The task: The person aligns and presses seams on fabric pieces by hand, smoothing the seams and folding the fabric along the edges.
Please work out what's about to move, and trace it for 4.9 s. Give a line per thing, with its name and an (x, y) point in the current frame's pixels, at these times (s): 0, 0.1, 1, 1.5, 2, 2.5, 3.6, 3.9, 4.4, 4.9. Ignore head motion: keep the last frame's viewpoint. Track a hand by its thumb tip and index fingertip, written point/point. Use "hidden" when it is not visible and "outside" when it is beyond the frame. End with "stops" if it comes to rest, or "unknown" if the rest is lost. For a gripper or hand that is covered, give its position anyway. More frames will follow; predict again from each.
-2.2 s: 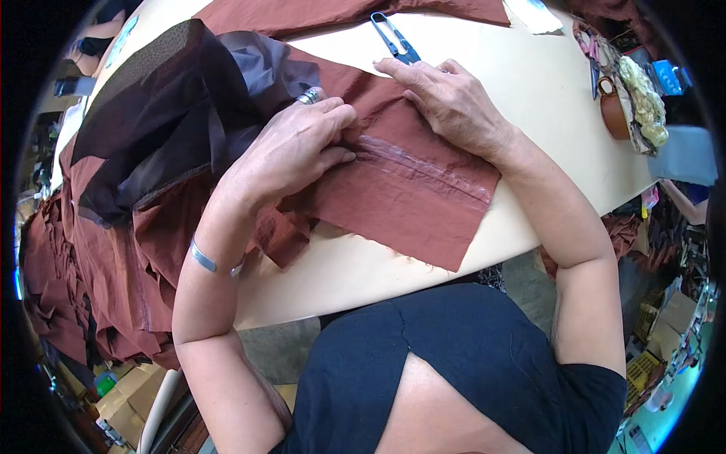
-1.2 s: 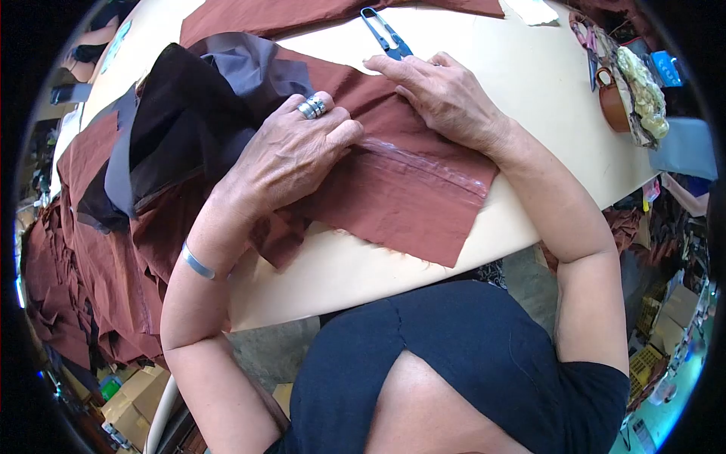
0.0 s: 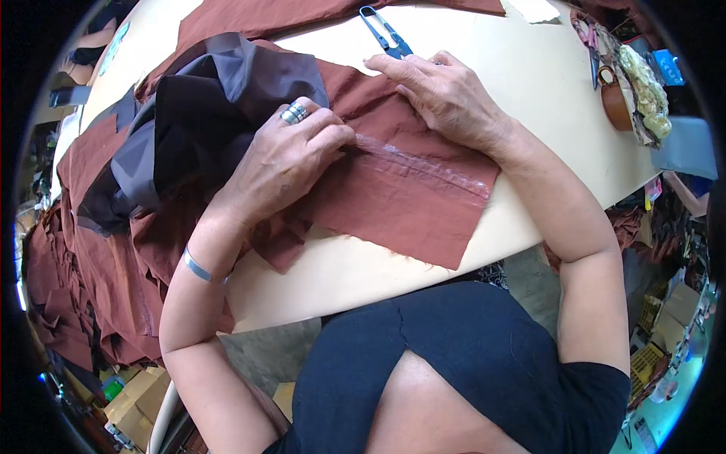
rust-brown garment piece with dark lining: (369, 173) (369, 171) (368, 172) (371, 177) (374, 181) (387, 194) (407, 194) (409, 197) (411, 195) (405, 190)
left hand: (337, 147)/(345, 138) (330, 143)/(339, 133) (311, 146)/(323, 133) (340, 157)/(347, 143) (337, 161)/(360, 150) (364, 168)/(382, 165) (377, 180)/(401, 164) (397, 181)/(405, 167) (403, 172)/(416, 167) (385, 165)/(424, 153)
right hand: (400, 87)/(367, 64) (400, 86)/(367, 64) (399, 87)/(368, 62) (401, 91)/(371, 64) (400, 91)/(371, 67) (401, 93)/(366, 72) (419, 103)/(395, 56) (427, 108)/(406, 69) (426, 108)/(408, 68) (422, 108)/(403, 72)

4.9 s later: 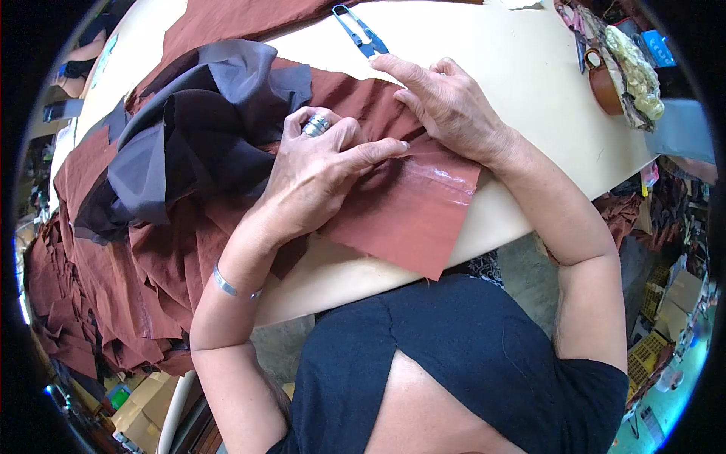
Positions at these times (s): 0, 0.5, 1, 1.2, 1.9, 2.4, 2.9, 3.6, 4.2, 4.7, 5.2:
rust-brown garment piece with dark lining: (383, 185) (386, 186) (378, 190) (380, 191) (378, 193) (379, 187) (359, 168) (339, 159) (389, 183) (391, 187) (391, 192)
black thread snips: (361, 32) (369, 48) (453, 82) (450, 121) (430, 149) (497, 79) (488, 76) stops
left hand: (362, 161)/(399, 147) (364, 170)/(391, 154) (360, 175)/(376, 157) (361, 172)/(379, 150) (362, 170)/(381, 144) (359, 172)/(367, 130) (328, 183)/(298, 101) (268, 154)/(270, 94) (375, 158)/(376, 147) (375, 167)/(384, 155) (381, 171)/(393, 161)
right hand: (399, 102)/(375, 67) (377, 44)/(352, 33) (465, 92)/(434, 56) (459, 132)/(427, 108) (414, 156)/(412, 108) (426, 104)/(413, 57) (422, 106)/(403, 62) (419, 239)/(394, 216) (412, 104)/(395, 55) (412, 102)/(393, 55) (413, 110)/(391, 51)

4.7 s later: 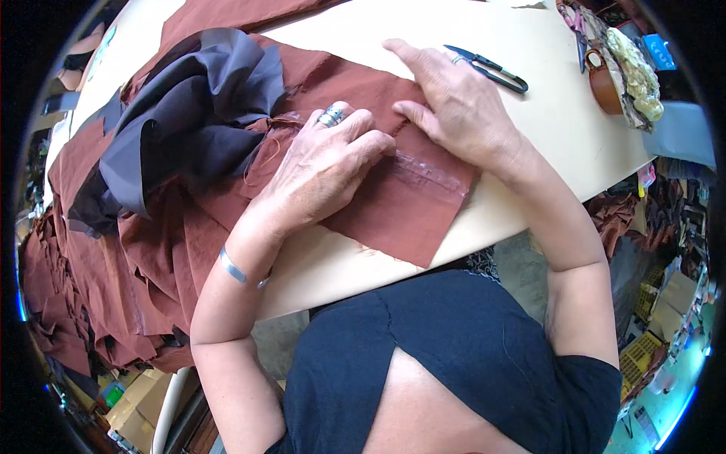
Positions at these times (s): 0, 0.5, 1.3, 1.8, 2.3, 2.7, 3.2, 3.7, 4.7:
rust-brown garment piece with dark lining: (388, 179) (388, 185) (395, 195) (410, 207) (408, 209) (333, 126) (336, 126) (331, 128) (364, 151)
left hand: (372, 160)/(382, 147) (379, 164)/(391, 153) (389, 168)/(415, 167) (401, 177)/(413, 164) (402, 179)/(437, 180) (426, 186)/(435, 174) (411, 185)/(446, 187) (415, 195)/(461, 199) (348, 176)/(339, 147)
right hand: (411, 94)/(393, 46) (412, 102)/(391, 42) (404, 96)/(375, 61) (402, 99)/(373, 65) (399, 97)/(372, 65) (402, 99)/(371, 64) (401, 100)/(371, 65) (403, 100)/(371, 71) (398, 82)/(371, 39)

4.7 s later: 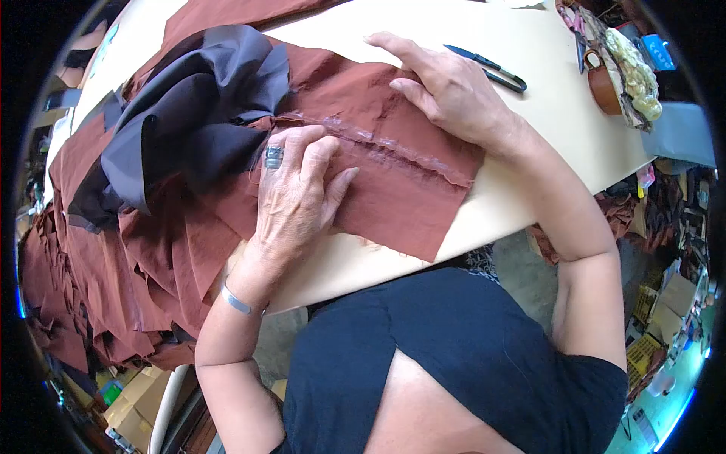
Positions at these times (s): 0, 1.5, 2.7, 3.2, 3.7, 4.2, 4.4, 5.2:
rust-brown garment piece with dark lining: (363, 148) (341, 128) (344, 128) (337, 122) (339, 122) (336, 122) (336, 121) (343, 119)
left hand: (347, 173)/(339, 144) (406, 192)/(427, 170) (398, 204)/(428, 175) (380, 181)/(396, 146) (375, 190)/(395, 157) (359, 182)/(386, 144) (365, 179)/(384, 134) (349, 176)/(361, 145)
right hand: (398, 80)/(371, 38) (434, 105)/(417, 49) (432, 104)/(415, 56) (424, 86)/(402, 37) (421, 83)/(396, 35) (401, 66)/(377, 26) (401, 66)/(376, 28) (378, 66)/(363, 20)

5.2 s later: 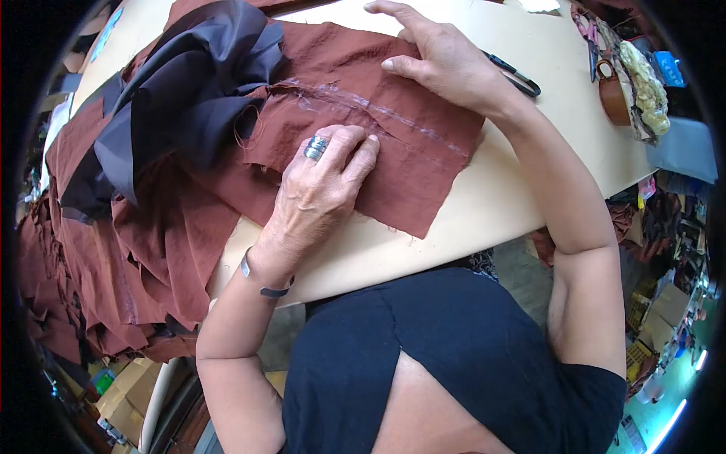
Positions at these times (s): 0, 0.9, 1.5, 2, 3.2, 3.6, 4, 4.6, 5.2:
rust-brown garment piece with dark lining: (354, 111) (356, 112) (377, 133) (393, 140) (367, 138) (363, 119) (361, 133) (361, 131) (361, 118)
left hand: (357, 171)/(372, 140) (361, 170)/(407, 138) (335, 161)/(357, 124) (335, 161)/(378, 124) (325, 156)/(346, 120) (327, 159)/(376, 127) (315, 157)/(333, 124) (318, 148)/(338, 105) (321, 163)/(375, 130)
right hand: (393, 59)/(380, 11) (392, 58)/(366, 11) (382, 61)/(350, 11) (380, 61)/(346, 11) (368, 60)/(338, 4) (368, 61)/(339, 10) (371, 66)/(335, 18) (357, 57)/(328, 5) (359, 59)/(327, 9)

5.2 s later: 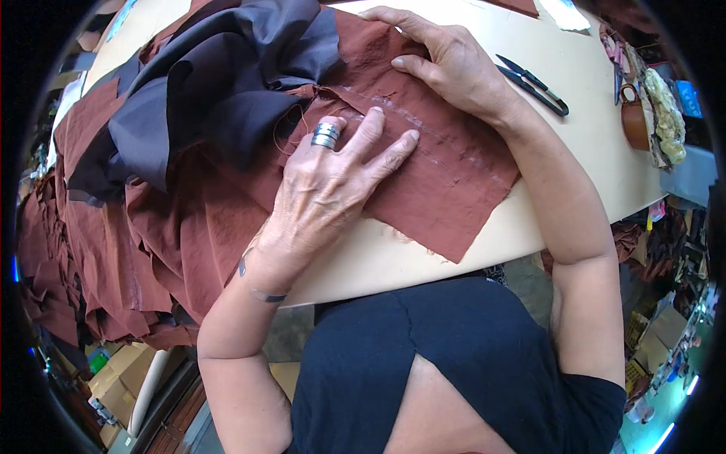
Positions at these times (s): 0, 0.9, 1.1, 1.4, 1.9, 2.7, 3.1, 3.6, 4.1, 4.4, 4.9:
rust-brown garment piece with dark lining: (397, 123) (390, 141) (398, 141) (395, 144) (400, 144) (391, 144) (393, 145) (383, 154) (370, 141) (371, 140) (369, 150)
left hand: (351, 165)/(410, 136) (341, 160)/(357, 137) (346, 169)/(372, 149) (348, 178)/(380, 150) (358, 179)/(376, 151) (341, 170)/(370, 139) (349, 165)/(360, 144) (324, 161)/(349, 137) (304, 159)/(296, 122) (315, 178)/(307, 135) (312, 182)/(319, 147)
right hand: (398, 61)/(370, 5) (397, 60)/(366, 5) (395, 60)/(365, 7) (394, 64)/(366, 10) (393, 61)/(362, 11) (385, 58)/outside (384, 57)/(356, 0) (387, 69)/(345, 41) (430, 49)/(406, 5) (546, 2)/outside (393, 103)/(353, 61)

